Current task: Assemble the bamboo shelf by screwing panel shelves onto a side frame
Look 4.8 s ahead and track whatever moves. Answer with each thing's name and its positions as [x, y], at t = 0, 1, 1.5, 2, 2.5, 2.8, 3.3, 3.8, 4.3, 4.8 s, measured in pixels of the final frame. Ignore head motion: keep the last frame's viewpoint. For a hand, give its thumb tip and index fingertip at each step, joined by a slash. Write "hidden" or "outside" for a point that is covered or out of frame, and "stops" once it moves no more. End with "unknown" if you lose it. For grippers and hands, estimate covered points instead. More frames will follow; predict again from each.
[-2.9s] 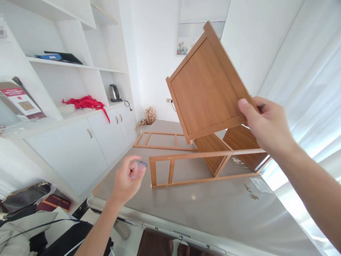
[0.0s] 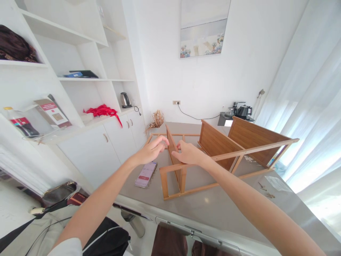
bamboo shelf panel: [173, 151] [176, 156] [176, 156] [177, 159] [176, 148] [176, 147] [175, 145] [173, 146] [171, 147] [170, 146]
small screw: hidden [177, 143] [179, 150] [181, 159] [184, 169] [183, 169] [182, 168] stops
left hand: [164, 146]/[167, 147] [179, 137]/[178, 135] [180, 139]/[182, 138] [183, 150]/[181, 151] [181, 151]/[180, 158] [177, 149]/[178, 156] [177, 146]/[178, 154] stops
right hand: [174, 153]/[177, 150] [176, 146]/[178, 145] [182, 142]/[182, 146] [201, 174]/[204, 178] [188, 174]/[191, 179] [186, 174]/[189, 180] [185, 171]/[187, 179] [184, 170]/[186, 178] stops

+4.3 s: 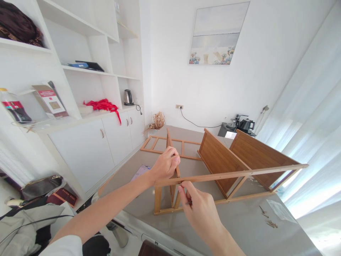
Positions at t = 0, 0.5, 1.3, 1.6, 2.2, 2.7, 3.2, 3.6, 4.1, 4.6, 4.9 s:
bamboo shelf panel: [172, 156] [170, 156] [168, 150] [168, 150] [167, 152] [170, 155] stops
metal hex key: [189, 198] [189, 198] [191, 200] [191, 200] [194, 196] [197, 196] [194, 196] [194, 201] stops
left hand: [177, 157]/[177, 166] [176, 157]/[176, 166] [176, 157]/[177, 166] [177, 158]/[177, 167] [176, 172]/[180, 170] [173, 191]/[185, 164] [177, 186]/[180, 169] [179, 187]/[177, 182] [179, 187]/[180, 180] [176, 185]/[185, 177] [176, 185]/[185, 175]
right hand: [183, 189]/[182, 195] [182, 188]/[183, 196] [182, 187]/[181, 193] [181, 186]/[181, 193] [181, 187]/[181, 179] [182, 189]/[179, 177] [182, 188]/[179, 177] [184, 188]/[179, 184] [186, 188]/[181, 189] stops

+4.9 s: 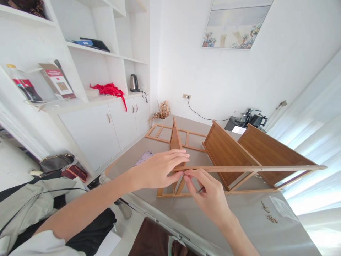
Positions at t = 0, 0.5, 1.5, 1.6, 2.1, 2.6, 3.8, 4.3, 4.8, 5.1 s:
metal hex key: [201, 190] [208, 195] [193, 179] [192, 179] [191, 178] [189, 180] [183, 171] [187, 176] [187, 177] [175, 183]
left hand: [181, 173]/[190, 164] [183, 174]/[185, 166] [182, 175]/[185, 167] [182, 176]/[185, 167] [182, 173]/[185, 169] [183, 175]/[182, 168] [174, 163]/[185, 167] [175, 166]/[184, 168] stops
right hand: [190, 179]/[185, 176] [194, 188]/[197, 189] [201, 181]/[197, 179] [200, 182]/[197, 179] [198, 179]/[195, 177] [195, 183]/[196, 181] [186, 178]/[184, 172] [188, 182]/[187, 181] [187, 183]/[188, 179] [181, 182]/[181, 180]

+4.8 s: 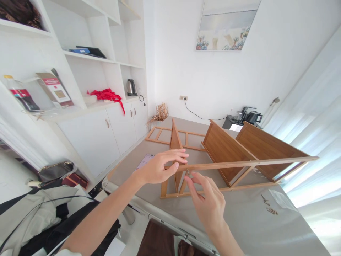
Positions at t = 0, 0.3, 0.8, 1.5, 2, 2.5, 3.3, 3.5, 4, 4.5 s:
metal hex key: [189, 175] [178, 181] [181, 169] [197, 177] [188, 176] [178, 179] [189, 172] [190, 170] [188, 171] [190, 173]
left hand: [178, 165]/[187, 165] [178, 164]/[188, 164] [177, 161]/[188, 164] [179, 164]/[188, 164] [180, 170]/[188, 164] [175, 160]/[188, 164] [176, 165]/[187, 166] [178, 171]/[187, 167] [183, 172]/[187, 166] [183, 172]/[188, 162]
right hand: [189, 180]/[191, 176] [183, 180]/[184, 177] [187, 173]/[186, 169] [197, 178]/[198, 178] [193, 182]/[191, 177] [183, 182]/[182, 178] [196, 172]/[195, 168] [194, 172]/[194, 166] [193, 171]/[190, 175] [194, 171]/[192, 175]

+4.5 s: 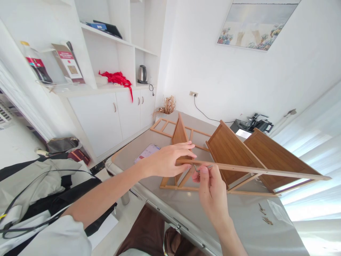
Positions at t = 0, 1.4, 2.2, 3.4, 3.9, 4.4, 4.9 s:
metal hex key: [197, 170] [192, 164] [195, 169] stops
right hand: [202, 168]/[198, 172] [194, 170]/[195, 179] [200, 167]/[197, 172] [200, 167]/[197, 173] [197, 166]/[196, 173] [198, 171]/[196, 172] [198, 177]/[196, 172]

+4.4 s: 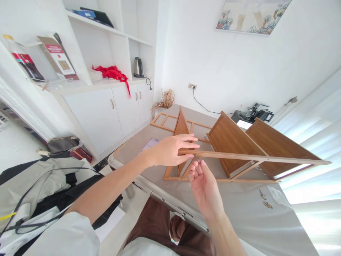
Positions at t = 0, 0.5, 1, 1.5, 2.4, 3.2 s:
bamboo shelf panel: [182, 132] [185, 131] [190, 130] [192, 130] [192, 131] [188, 129]
metal hex key: [198, 161] [198, 159] [196, 161] [187, 161] [205, 164] [205, 156]
left hand: [192, 156]/[201, 149] [193, 156]/[201, 147] [192, 147]/[202, 148] [189, 145]/[199, 146] [193, 153]/[201, 148] [191, 154]/[198, 151]
right hand: [202, 161]/[199, 162] [202, 166]/[200, 162] [199, 171]/[193, 160] [194, 165]/[192, 165] [212, 163]/[208, 168] [204, 155]/[201, 161]

